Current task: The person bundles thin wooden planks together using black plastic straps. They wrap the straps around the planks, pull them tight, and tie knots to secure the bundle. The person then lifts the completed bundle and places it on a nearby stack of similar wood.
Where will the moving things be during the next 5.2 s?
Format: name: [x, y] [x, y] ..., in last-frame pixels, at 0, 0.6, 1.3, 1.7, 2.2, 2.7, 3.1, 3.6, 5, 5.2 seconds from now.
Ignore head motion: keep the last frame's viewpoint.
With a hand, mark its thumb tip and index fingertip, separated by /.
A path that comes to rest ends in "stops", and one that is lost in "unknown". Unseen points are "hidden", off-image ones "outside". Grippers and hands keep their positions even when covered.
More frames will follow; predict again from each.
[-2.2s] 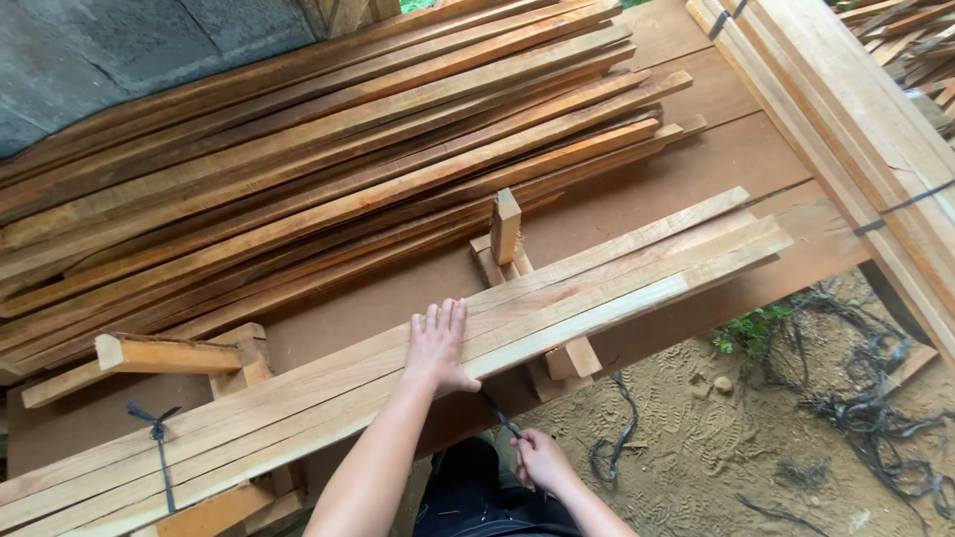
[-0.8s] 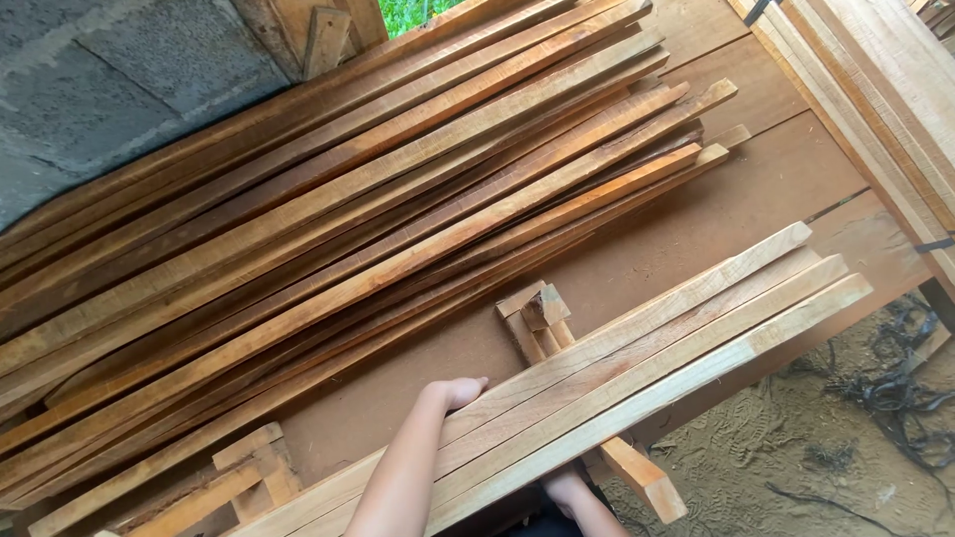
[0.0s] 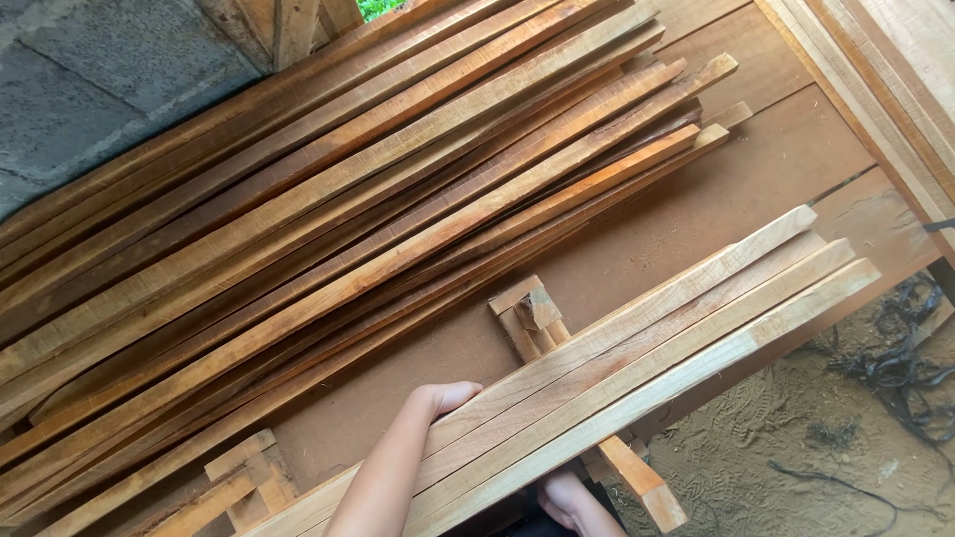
black plastic strap: hidden hidden [492, 365] [477, 351] [473, 372] [476, 385] [478, 379] [488, 381] [474, 382] [481, 386]
left hand: [484, 392]/[490, 406] [493, 388]/[501, 393] [487, 355]/[480, 345] [478, 349]/[484, 352] [474, 366]/[483, 378] [464, 377]/[472, 379] [437, 366]/[462, 368] [480, 362]/[488, 372] [474, 373]/[487, 382] [472, 366]/[485, 379]
right hand: [533, 464]/[524, 465] [542, 444]/[522, 440] [544, 476]/[545, 481] [538, 478]/[547, 477] [521, 458]/[509, 460] [477, 410]/[478, 391] [481, 402]/[483, 402] [486, 399]/[479, 404] [499, 401]/[499, 398] [488, 406]/[496, 393]

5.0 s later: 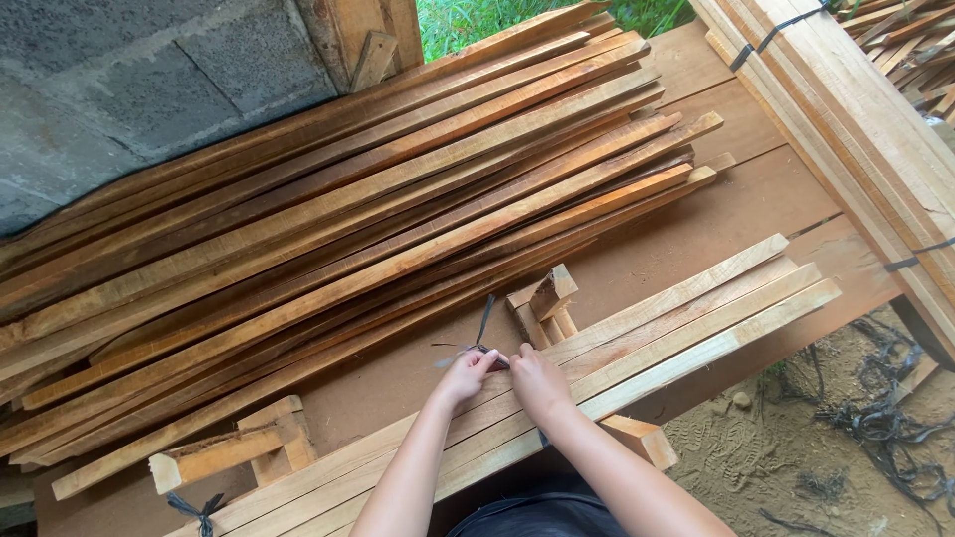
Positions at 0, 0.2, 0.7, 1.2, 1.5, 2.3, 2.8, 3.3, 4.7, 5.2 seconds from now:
black plastic strap: [497, 358] [502, 363] [496, 362] [497, 354] [503, 373] [505, 372] [507, 371] [514, 364] [505, 369] [512, 374]
left hand: [496, 352]/[507, 363] [494, 348]/[505, 361] [490, 345]/[502, 356] [488, 333]/[495, 347] [487, 338]/[489, 347] [495, 326]/[496, 337] [487, 331]/[493, 340] [523, 441]/[492, 374] [506, 344]/[514, 358] [499, 341]/[505, 353]
right hand: [520, 372]/[520, 370] [511, 376]/[517, 367] [505, 364]/[509, 355] [502, 363]/[500, 361] [513, 385]/[512, 376] [517, 379]/[515, 378] [518, 390]/[517, 384] [518, 390]/[517, 383] [513, 375]/[508, 371] [524, 389]/[518, 382]

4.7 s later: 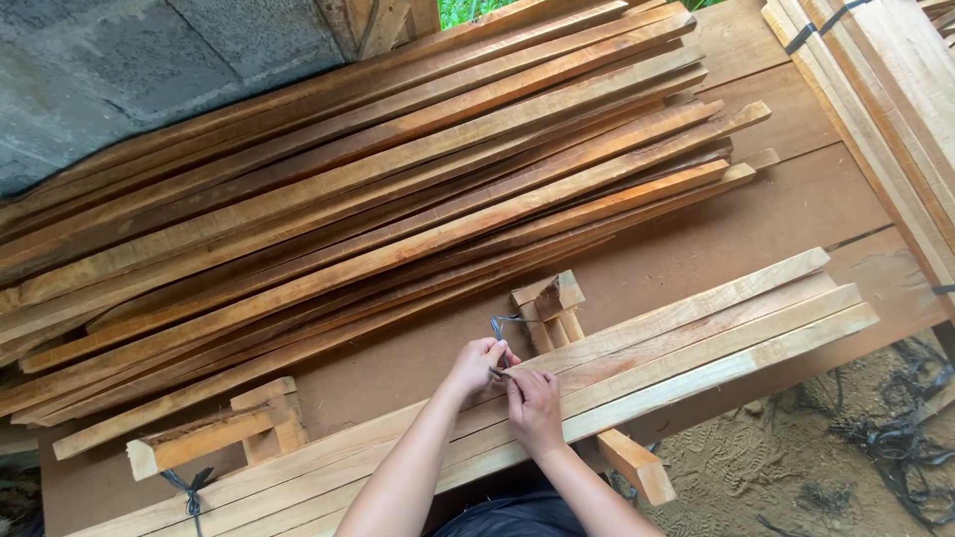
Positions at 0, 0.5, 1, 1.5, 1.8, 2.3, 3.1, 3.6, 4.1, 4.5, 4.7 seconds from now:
black plastic strap: [500, 370] [508, 373] [506, 368] [507, 377] [504, 375] [505, 374] [506, 375] [502, 349] [500, 349] [513, 378] [512, 380]
left hand: [505, 341]/[512, 356] [499, 334]/[505, 348] [495, 347]/[489, 347] [501, 473]/[485, 384] [504, 464]/[482, 380] [508, 342]/[513, 355] [496, 338]/[503, 349] [485, 328]/[495, 340] [494, 325]/[505, 331] [494, 359]/[500, 352] [491, 356]/[495, 354]
right hand: [505, 381]/[501, 376] [517, 396]/[511, 388] [509, 397]/[506, 389] [511, 393]/[507, 388] [507, 396]/[504, 391] [510, 392]/[506, 387] [508, 402]/[505, 396] [500, 340]/[501, 339] [499, 352]/[494, 355] stops

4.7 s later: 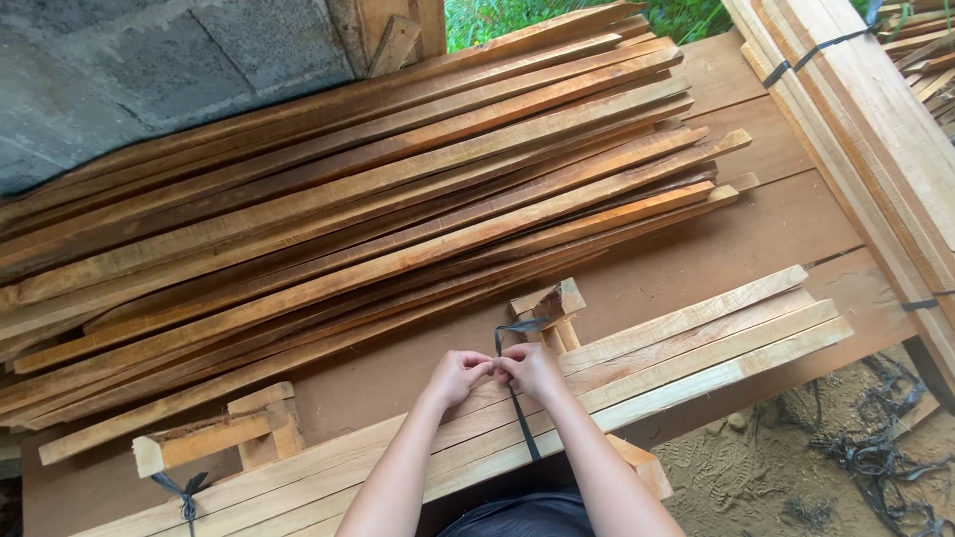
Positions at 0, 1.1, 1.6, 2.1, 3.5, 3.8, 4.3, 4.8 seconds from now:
black plastic strap: [510, 388] [508, 366] [513, 381] [513, 379] [516, 400] [515, 396] [518, 394] [509, 387]
left hand: [490, 365]/[493, 364] [501, 367]/[500, 369] [502, 368]/[505, 371] [501, 369]/[504, 371] [503, 363]/[500, 365] [506, 371]/[503, 377] [512, 375]/[508, 380] [507, 372]/[506, 373]
right hand: [496, 360]/[495, 368] [503, 370]/[500, 361] [509, 371]/[513, 371] [497, 383]/[512, 378] [499, 372]/[507, 368] [502, 357]/[509, 357] [496, 342]/[498, 352] [502, 355]/[515, 357]

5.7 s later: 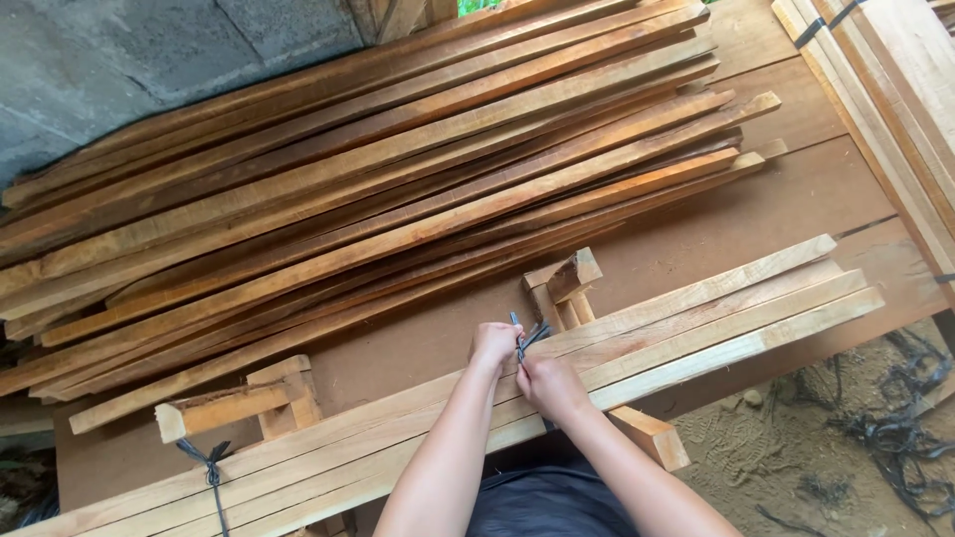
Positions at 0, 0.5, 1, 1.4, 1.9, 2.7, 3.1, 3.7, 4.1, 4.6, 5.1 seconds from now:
bundle of pale wooden planks: [446, 413] [446, 413] [446, 413] [446, 413] [443, 415] [439, 417] [437, 416] [430, 418] [428, 412] [413, 387] [420, 391]
black plastic strap: [525, 348] [522, 361] [527, 364] [531, 366] [528, 343] [525, 357] [524, 358] [522, 356] [520, 347] [508, 320] [513, 316]
left hand: [520, 325]/[523, 331] [517, 327]/[518, 331] [527, 338]/[519, 350] [527, 346]/[520, 357] [477, 405]/[454, 363] [448, 468]/[435, 405] [413, 486]/[394, 421] [418, 481]/[397, 420] [413, 479]/[394, 416] [415, 444]/[387, 380] [420, 423]/[435, 415]
right hand: [519, 366]/[529, 374] [520, 337]/[530, 335] [513, 310]/[516, 322] [512, 310]/[512, 319] [479, 392]/[488, 348] [505, 459]/[487, 388] [502, 458]/[482, 386] [497, 453]/[480, 384] [499, 446]/[475, 376] [446, 404]/[452, 343] [380, 377]/[422, 350]

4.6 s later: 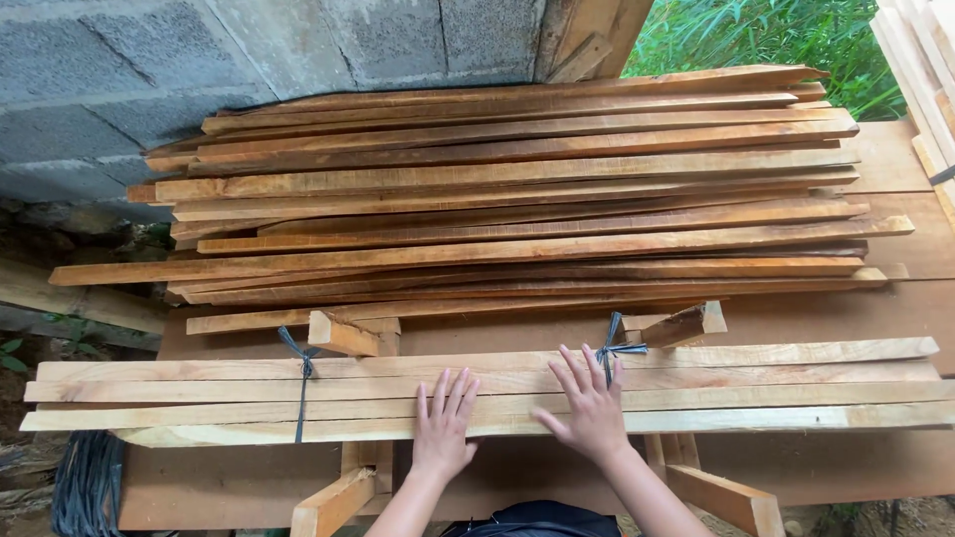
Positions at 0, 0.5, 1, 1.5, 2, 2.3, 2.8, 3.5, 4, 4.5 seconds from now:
bundle of pale wooden planks: [492, 392] [491, 402] [491, 407] [488, 420] [487, 446] [488, 447] [488, 457] [487, 475] [465, 477] [468, 482]
black plastic strap: [609, 355] [606, 356] [607, 360] [628, 419] [637, 482] [638, 485] [639, 488] hidden hidden hidden
left hand: [481, 447]/[476, 377] [486, 430]/[496, 428] [486, 437]/[496, 434] [486, 465]/[499, 464] [480, 487]/[462, 411] [444, 470]/[447, 434] [445, 492]/[444, 454] [458, 469]/[488, 460] outside/[427, 522] [260, 501]/[291, 465]
right hand: [531, 416]/[553, 360] [475, 371]/[507, 362] [476, 388]/[507, 364] [482, 451]/[513, 389] [500, 490]/[520, 433] [515, 492]/[524, 431] [510, 510]/[523, 445] [487, 457]/[510, 437] [446, 445]/[454, 425] [271, 473]/[289, 455]

